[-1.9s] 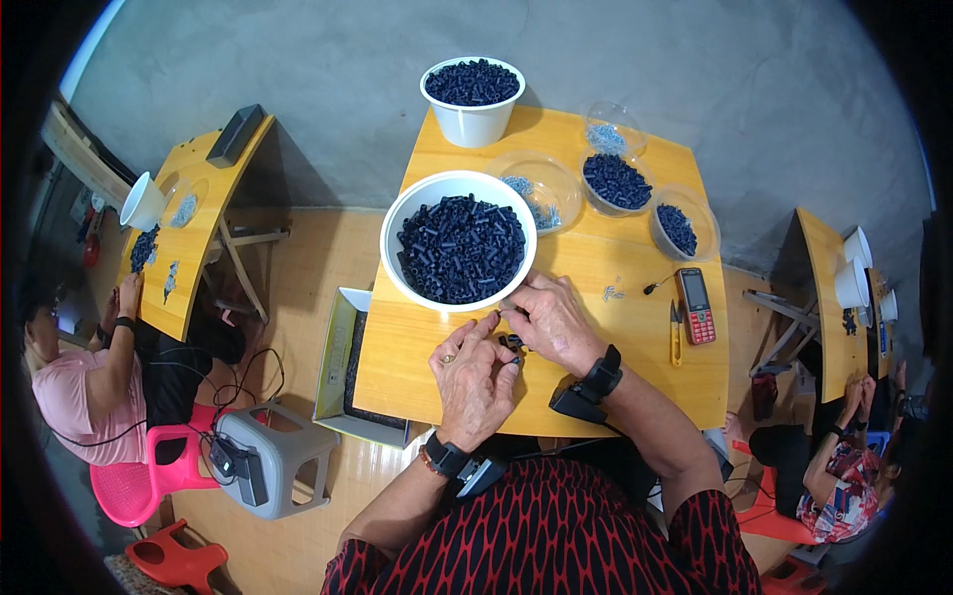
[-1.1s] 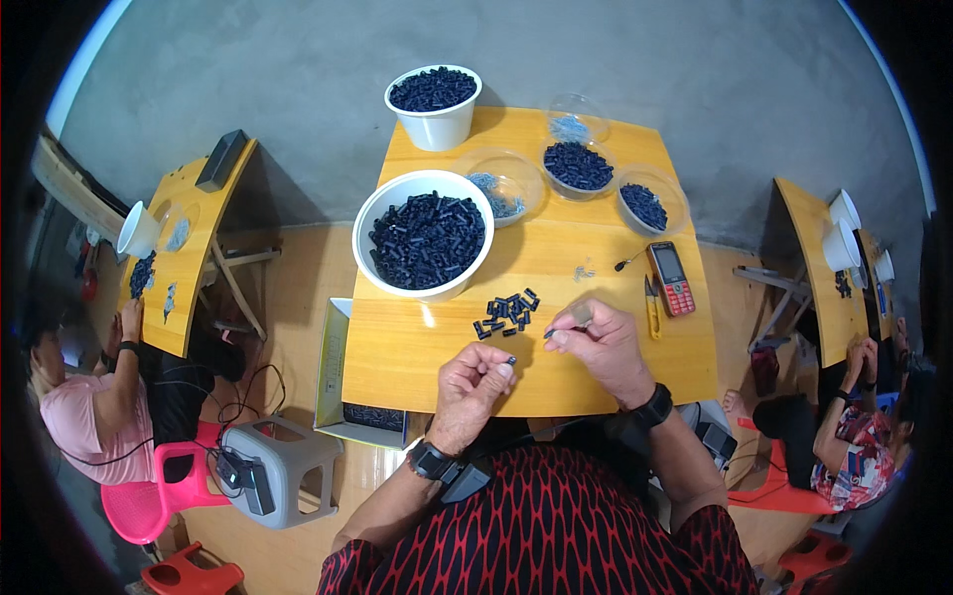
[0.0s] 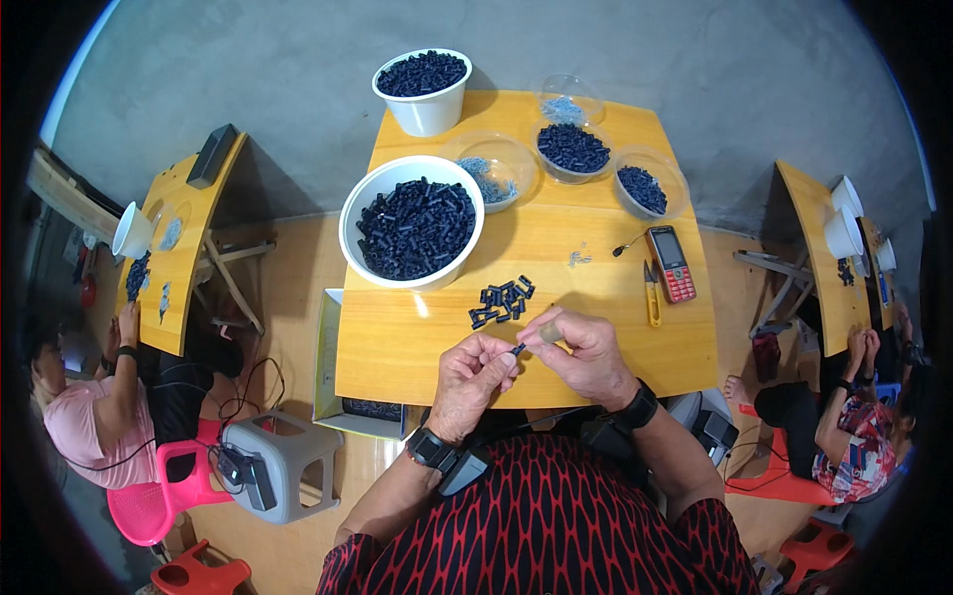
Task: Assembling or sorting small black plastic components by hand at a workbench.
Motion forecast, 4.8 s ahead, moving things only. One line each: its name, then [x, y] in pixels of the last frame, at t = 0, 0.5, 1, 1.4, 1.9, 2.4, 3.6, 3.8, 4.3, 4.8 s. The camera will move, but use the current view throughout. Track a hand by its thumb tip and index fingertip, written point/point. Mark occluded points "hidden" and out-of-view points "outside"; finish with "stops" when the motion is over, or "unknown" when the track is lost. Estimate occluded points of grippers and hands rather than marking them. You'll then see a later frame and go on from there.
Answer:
small black plastic sleeve: [514, 351] [513, 349] [513, 349] [512, 349] [512, 350] [512, 352] [517, 349] [515, 351] [519, 351] [414, 352]
right hand: [537, 345]/[540, 345] [532, 341]/[532, 340] [528, 339]/[526, 339] [529, 339]/[529, 339] [530, 343]/[527, 341] [525, 352]/[521, 348] [526, 366]/[532, 347] [523, 368]/[535, 353] [521, 371]/[537, 353] [519, 377]/[540, 365]

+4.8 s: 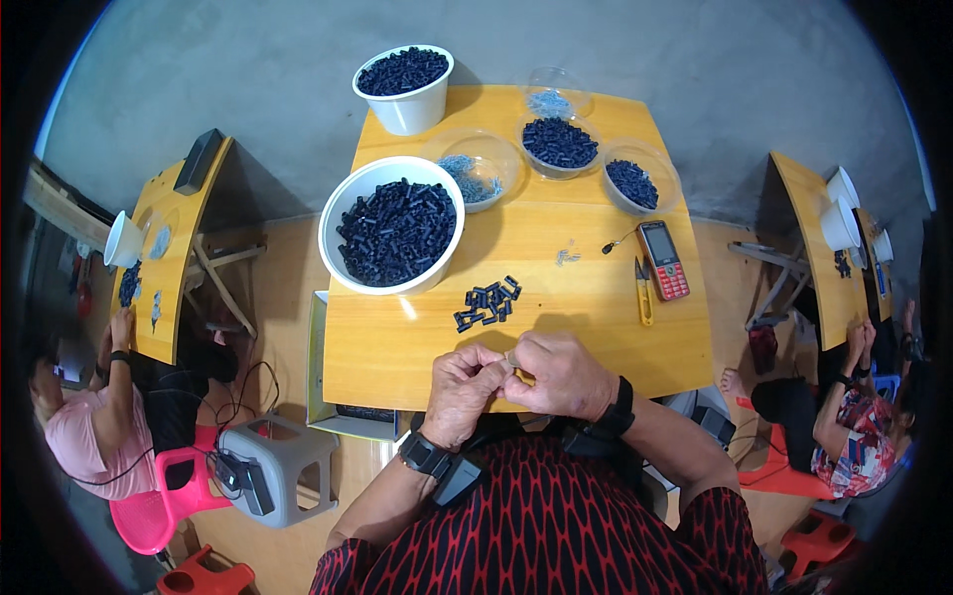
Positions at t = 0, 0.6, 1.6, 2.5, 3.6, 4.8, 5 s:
small black plastic sleeve: [399, 357] [290, 355] hidden hidden hidden hidden hidden
small black plastic sleeve: hidden hidden [528, 312] [499, 344] [499, 347] [505, 350] [504, 353]
left hand: [505, 363]/[508, 365] [292, 359]/[293, 368] [392, 349]/[384, 336] [501, 349]/[497, 343] [504, 355]/[495, 349] [505, 357]/[501, 352] [505, 357]/[502, 354]
right hand: [506, 381]/[527, 369] [519, 284]/[523, 278] [537, 320]/[536, 304] [594, 250]/[592, 245] [525, 334]/[520, 329] [518, 351]/[518, 347] [518, 357]/[518, 355]

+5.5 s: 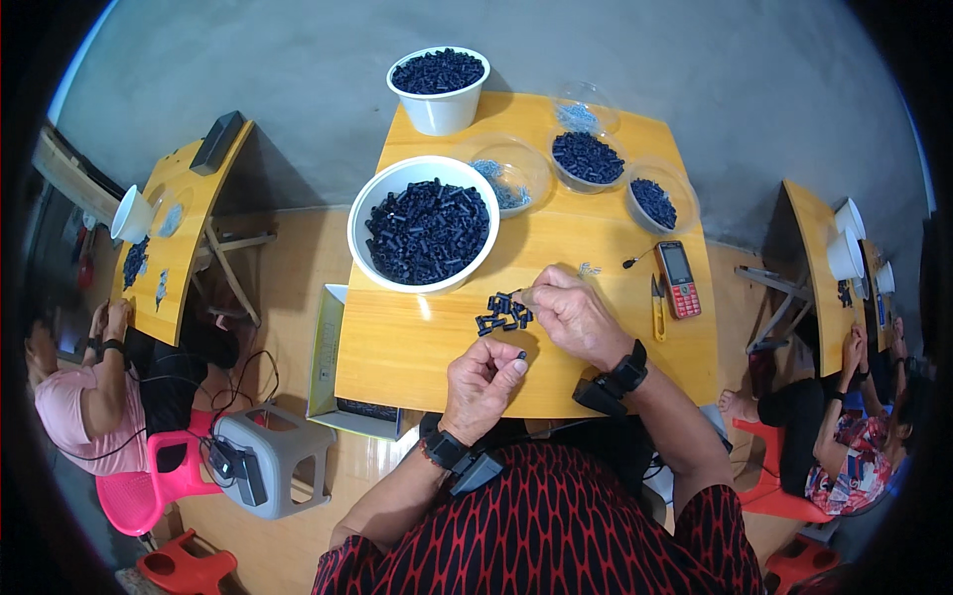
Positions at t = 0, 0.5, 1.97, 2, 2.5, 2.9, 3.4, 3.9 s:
right hand: [541, 305]/[527, 300] [539, 304]/[532, 298] [545, 339]/[537, 332] [545, 340]/[537, 333] [531, 346]/[527, 339] [530, 349]/[531, 345] [531, 359]/[531, 355] [525, 369]/[535, 352]

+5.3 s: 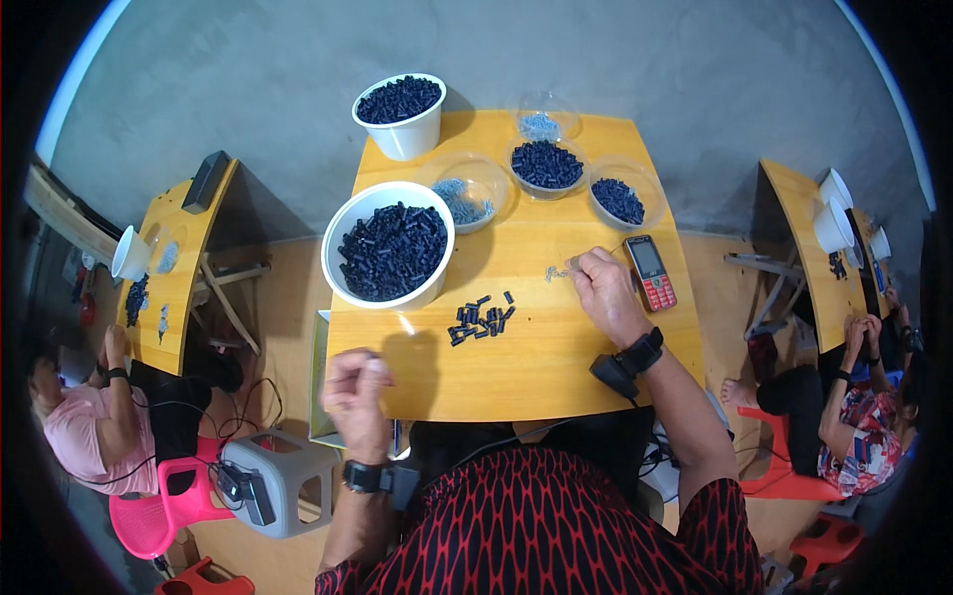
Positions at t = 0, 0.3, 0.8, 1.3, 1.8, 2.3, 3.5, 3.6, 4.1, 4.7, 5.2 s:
small black plastic sleeve: hidden hidden hidden hidden hidden [508, 305] [492, 355] [494, 358] [500, 375] [494, 368] [492, 366]
left hand: [375, 361]/[370, 363] [281, 388]/[280, 395] [313, 400]/[316, 405] [407, 360]/[407, 349] [501, 313]/[497, 306] [499, 312]/[498, 304] [478, 356]/[476, 354] [479, 358]/[477, 356] [497, 378]/[487, 374] [491, 371]/[485, 366] [489, 372]/[482, 367]
right hand: [577, 273]/[577, 271] [573, 269]/[572, 268] [573, 268]/[574, 264] [568, 297]/[570, 296] [555, 348]/[555, 346] [554, 343]/[551, 342] [506, 354]/[502, 351] [508, 355]/[504, 352] [513, 372]/[515, 376] [508, 368]/[504, 366] [506, 365]/[504, 364]

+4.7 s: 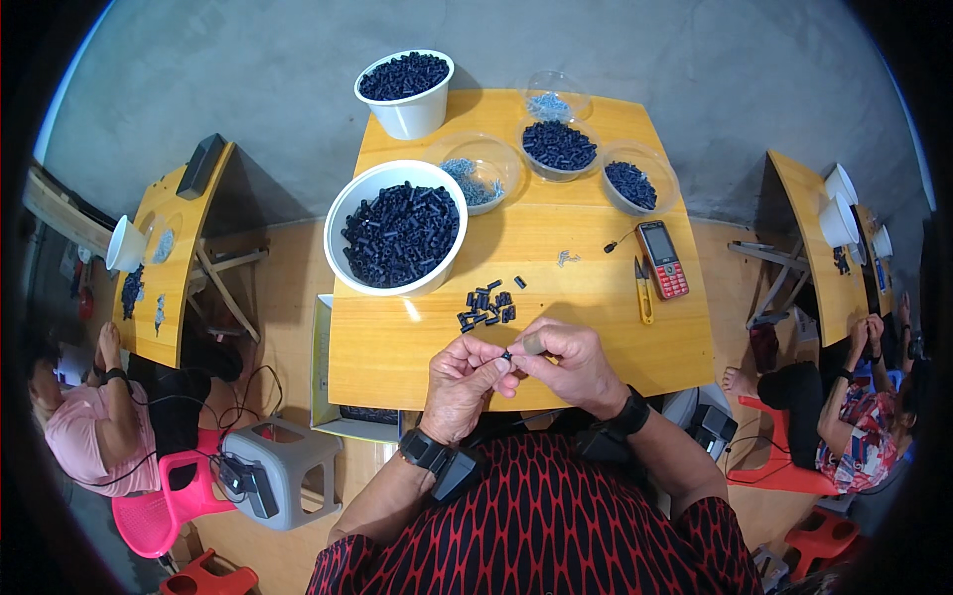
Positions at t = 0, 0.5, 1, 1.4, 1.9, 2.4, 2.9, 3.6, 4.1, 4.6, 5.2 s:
small black plastic sleeve: [506, 356] [504, 353] [505, 357] [505, 363] [503, 354] [495, 345] [489, 342] [487, 341] [488, 340] [497, 343] [497, 344]
small black plastic insert: hidden hidden hidden hidden hidden hidden hidden hidden [504, 319] [502, 338] [501, 340]
left hand: [503, 359]/[497, 354] [501, 360]/[494, 355] [503, 364]/[497, 357] [502, 365]/[494, 360] [499, 359]/[493, 354] [493, 352]/[487, 343] [489, 348]/[489, 336] [487, 346]/[487, 338] [488, 345]/[489, 337] [492, 349]/[492, 342] [496, 350]/[494, 346]
right hand: [522, 356]/[517, 354] [519, 353]/[517, 351] [518, 356]/[519, 354] [522, 364]/[520, 357] [519, 352]/[519, 352] [523, 309]/[520, 307] [517, 302]/[519, 298] [518, 300]/[521, 300] [518, 321]/[515, 318] [512, 334]/[508, 330] [508, 332]/[509, 336]

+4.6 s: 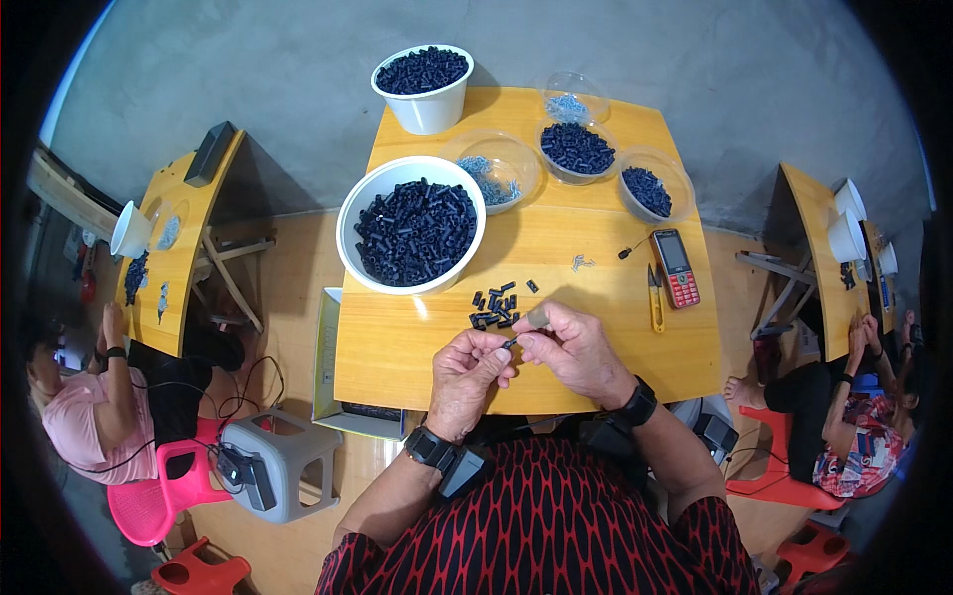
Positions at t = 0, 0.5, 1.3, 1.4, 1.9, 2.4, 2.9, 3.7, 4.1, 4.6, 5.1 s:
small black plastic sleeve: hidden hidden hidden hidden hidden hidden hidden [540, 288] [549, 316] [538, 373] [520, 354]
left hand: [503, 351]/[503, 344] [507, 352]/[505, 348] [512, 359]/[510, 354] [510, 360]/[509, 353] [508, 359]/[515, 357] [516, 369]/[516, 371] [513, 368]/[513, 369] [312, 374]/[308, 373] [411, 343]/[405, 335] [533, 375]/[526, 373] [514, 357]/[521, 349]
right hand: [524, 337]/[521, 332] [520, 335]/[521, 339] [530, 350]/[529, 343] [527, 360]/[529, 345] [526, 367]/[534, 350] [524, 383]/[534, 372] [523, 379]/[530, 370] [551, 294]/[552, 292] [561, 326]/[555, 324] [568, 337]/[570, 336] [597, 264]/[599, 259]

